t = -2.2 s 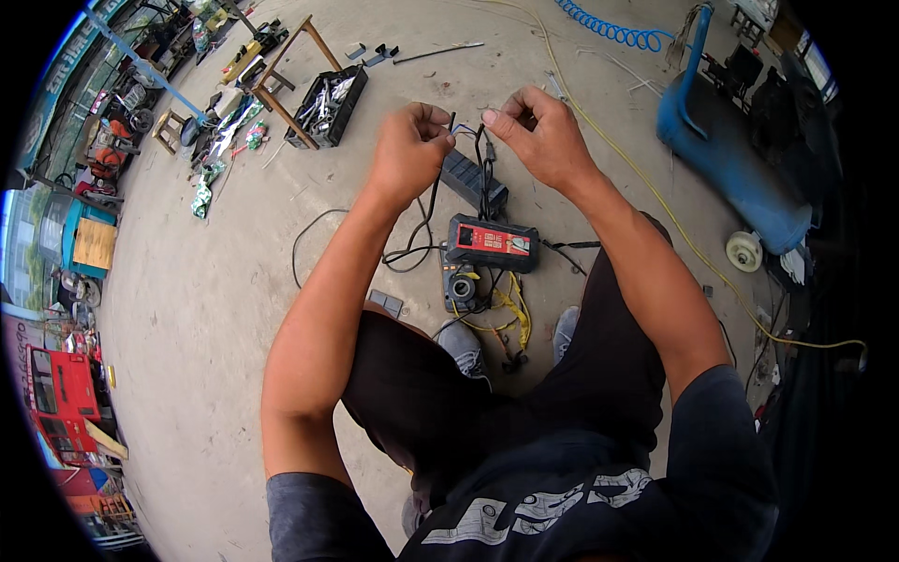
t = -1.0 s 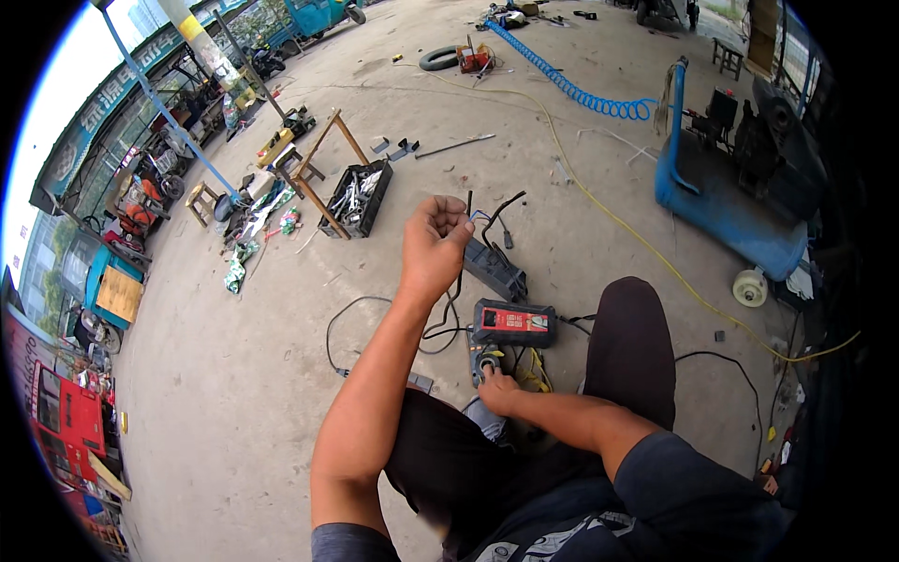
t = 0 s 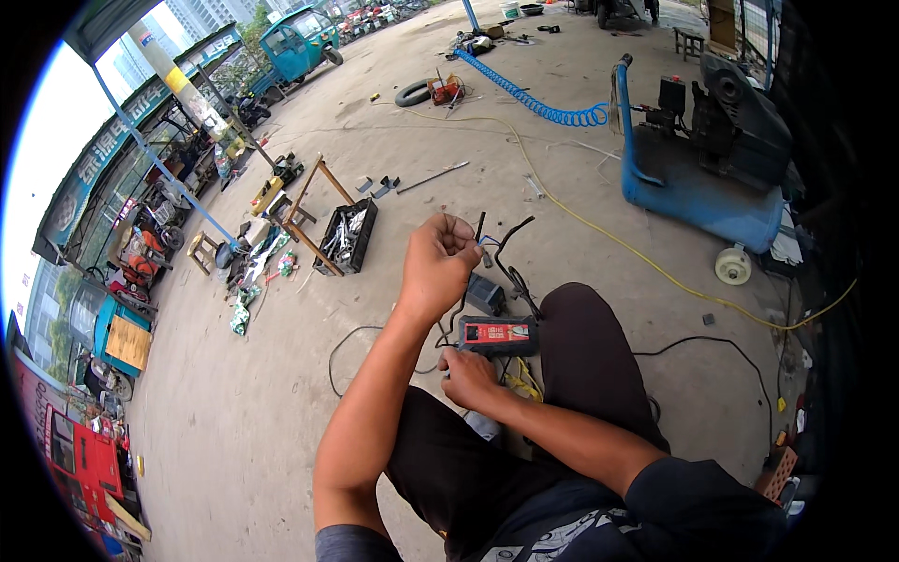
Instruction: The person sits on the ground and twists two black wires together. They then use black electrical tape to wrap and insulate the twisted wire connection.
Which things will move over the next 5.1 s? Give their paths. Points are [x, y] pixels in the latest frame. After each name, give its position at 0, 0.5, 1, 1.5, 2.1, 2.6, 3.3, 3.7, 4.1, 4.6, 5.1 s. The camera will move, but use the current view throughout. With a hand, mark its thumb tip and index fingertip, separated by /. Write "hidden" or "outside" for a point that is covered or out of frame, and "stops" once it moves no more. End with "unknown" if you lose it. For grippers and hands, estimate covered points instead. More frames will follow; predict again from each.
black wires with twisted ends: [490, 247] [509, 311] [527, 313] [515, 304] [524, 306] stops
roll of black electrical tape: [480, 380] [495, 390] [522, 408] [547, 357] [554, 314] [538, 298] [531, 308] [543, 303] [529, 316] [522, 326] [531, 338]
left hand: [479, 249]/[470, 236] [493, 314]/[479, 308] [518, 314]/[502, 312] [510, 307]/[499, 306] [494, 316]/[487, 314] [495, 302]/[497, 300] [502, 306]/[500, 316] [482, 296]/[494, 303] [509, 304]/[507, 320] [504, 320]/[499, 327] [469, 303]/[466, 315]
right hand: [450, 377]/[446, 366] [478, 386]/[475, 374] [516, 409]/[518, 394] [540, 369]/[556, 344] [560, 334]/[571, 304] [550, 317]/[556, 292] [544, 325]/[548, 305] [560, 318]/[567, 296] [544, 339]/[550, 318] [514, 352]/[531, 310] [532, 358]/[528, 304]

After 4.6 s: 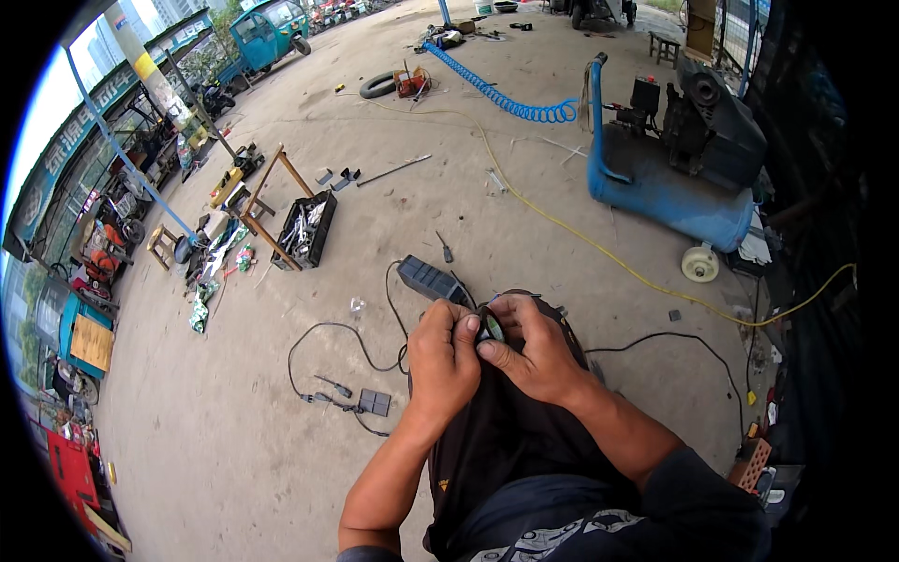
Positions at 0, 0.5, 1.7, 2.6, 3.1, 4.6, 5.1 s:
roll of black electrical tape: [492, 327] [501, 342] [520, 359] [537, 346] hidden hidden hidden
strip of black electrical tape: hidden [460, 321] [466, 340] [448, 338] [456, 340] [490, 348] hidden
left hand: [468, 318]/[463, 326] [431, 300]/[427, 313] [412, 310]/[412, 326] [367, 311]/[371, 328] [386, 330]/[404, 336] [484, 340]/[479, 343] [483, 323]/[481, 330]
right hand: [479, 351]/[495, 307] [500, 358]/[492, 301] [513, 369]/[495, 328] [528, 355]/[513, 341] [521, 334]/[513, 344] [499, 340]/[497, 349] [497, 316]/[495, 320]

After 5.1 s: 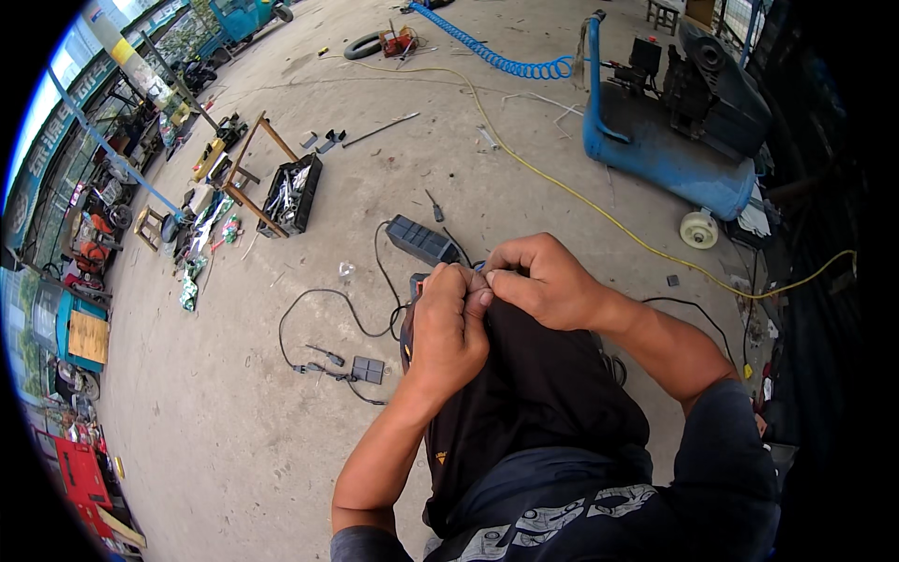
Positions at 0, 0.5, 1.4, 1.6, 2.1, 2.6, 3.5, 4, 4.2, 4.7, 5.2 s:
black wires with twisted ends: [478, 266] [478, 266] [478, 266] [478, 266] [478, 266] [482, 259] [450, 244] [457, 269] [463, 274] [466, 257] [463, 250]
strip of black electrical tape: hidden hidden [447, 283] [458, 289] [478, 317] [528, 226] [528, 213] [491, 290] [500, 287] [524, 283] [500, 234]
left hand: [477, 287]/[474, 294] [429, 286]/[429, 298] [429, 227]/[450, 256] [446, 237]/[458, 262] [455, 247]/[449, 235] [474, 282]/[468, 264] [416, 243]/[419, 232] [434, 263]/[430, 256] [447, 276]/[446, 273] [472, 260]/[472, 259] [485, 262]/[465, 261]
right hand: [491, 279]/[489, 283] [517, 266]/[522, 275] [468, 338]/[468, 307] [452, 328]/[460, 317] [485, 351]/[500, 349] [525, 230]/[512, 236] [528, 237]/[498, 222] [492, 317]/[460, 296] [494, 310]/[472, 300] [516, 303]/[509, 303] [485, 241]/[474, 243]

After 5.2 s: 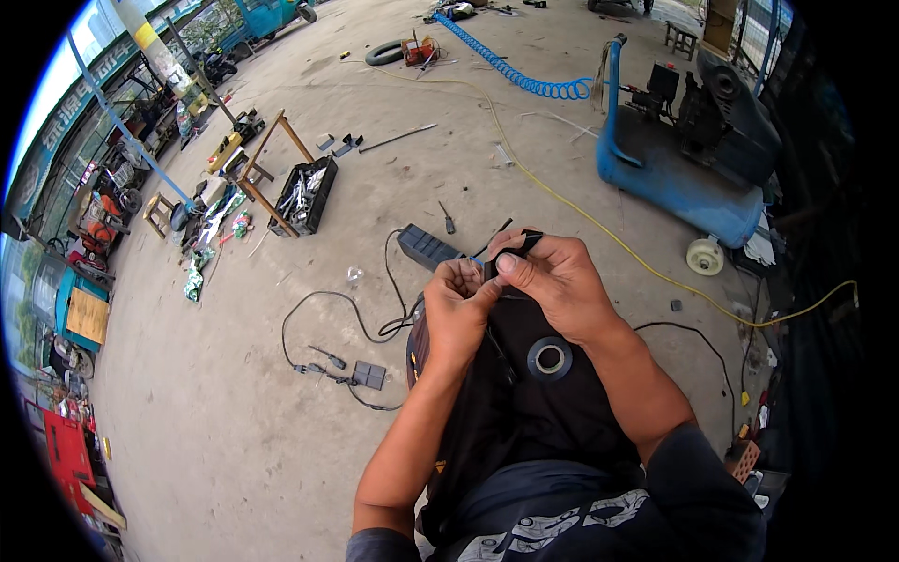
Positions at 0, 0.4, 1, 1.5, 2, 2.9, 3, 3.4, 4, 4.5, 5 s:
strip of black electrical tape: [517, 249] [507, 254] [505, 263] [515, 263] [505, 263] [501, 263] [502, 262] [502, 262] [490, 262] [467, 267] [464, 269]
left hand: [498, 276]/[479, 273] [492, 280]/[475, 263] [496, 281]/[473, 259] [491, 282]/[469, 260] [495, 285]/[467, 261] [490, 288]/[464, 253] [490, 289]/[467, 255] [489, 286]/[469, 254] [481, 278]/[469, 266] [487, 281]/[471, 257] [477, 287]/[472, 265]
right hand: [503, 255]/[491, 256] [501, 255]/[498, 267] [505, 263]/[499, 275] [519, 259]/[513, 278] [506, 263]/[517, 280] [501, 261]/[514, 278] [502, 259]/[514, 277] [501, 261]/[513, 281] [481, 274]/[496, 285] [461, 297]/[476, 283] [479, 291]/[476, 284]

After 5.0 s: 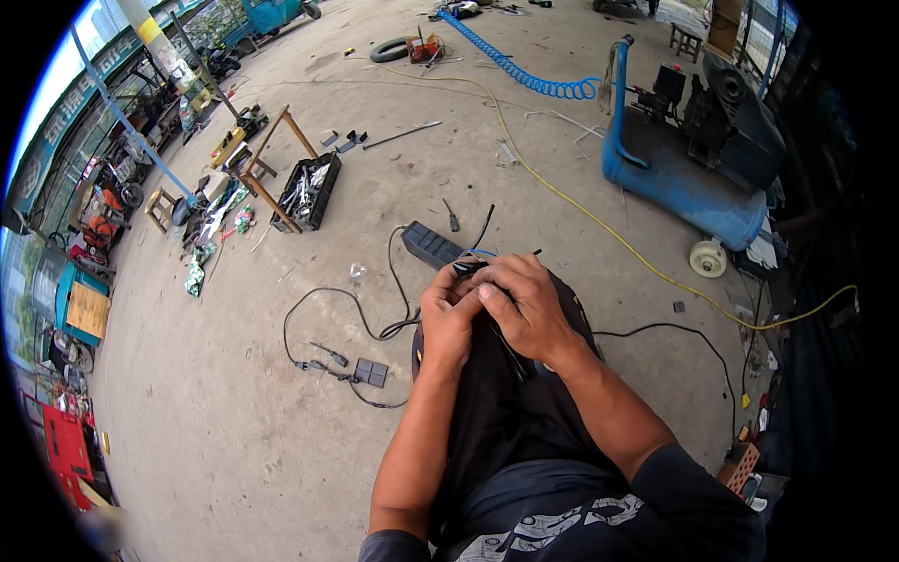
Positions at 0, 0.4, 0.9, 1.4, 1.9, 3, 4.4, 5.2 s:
black wires with twisted ends: [479, 254] [477, 259] [485, 260] [488, 261] [492, 262] [494, 265] [485, 264] [493, 265]
strip of black electrical tape: [471, 267] [471, 272] [461, 280] [468, 294] [485, 290] [495, 270] [482, 266] [479, 253]
left hand: [484, 285]/[478, 263] [462, 274]/[462, 260] [446, 277]/[458, 273] [462, 292]/[470, 283] [468, 306]/[467, 307] [490, 280]/[497, 253] [486, 280]/[478, 270] [480, 249]/[486, 259]
right hand: [486, 289]/[482, 282] [497, 282]/[500, 265] [496, 267]/[494, 261] [500, 277]/[498, 267] [503, 274]/[502, 274] [509, 276]/[507, 268] [498, 259]/[497, 242] [492, 275]/[490, 226]

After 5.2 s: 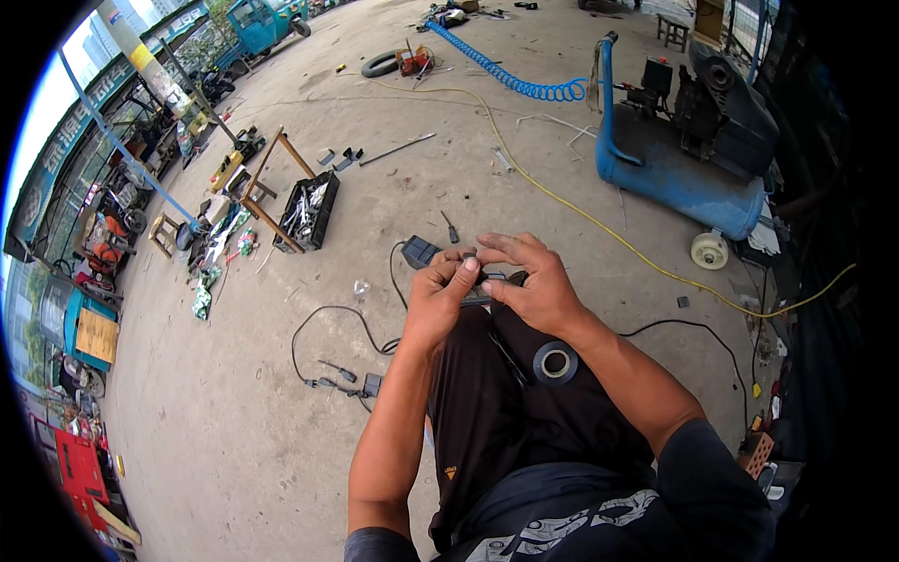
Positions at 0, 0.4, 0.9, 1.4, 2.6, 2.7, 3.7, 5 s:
strip of black electrical tape: [473, 266] [469, 266] [471, 268] [455, 276] [476, 302] [476, 302] [481, 293] [478, 275]
left hand: [474, 262]/[482, 271] [468, 257]/[465, 276] [475, 264]/[472, 276] [464, 280]/[464, 296] [461, 329]/[464, 318] [463, 320]/[465, 306] [474, 303]/[471, 296] [468, 275]/[461, 274]
right hand: [487, 287]/[482, 238] [505, 276]/[509, 235] [485, 297]/[492, 284] [492, 290]/[492, 290] [493, 285]/[499, 284] [492, 286]/[499, 286] [494, 295]/[493, 284] [488, 278]/[487, 259]

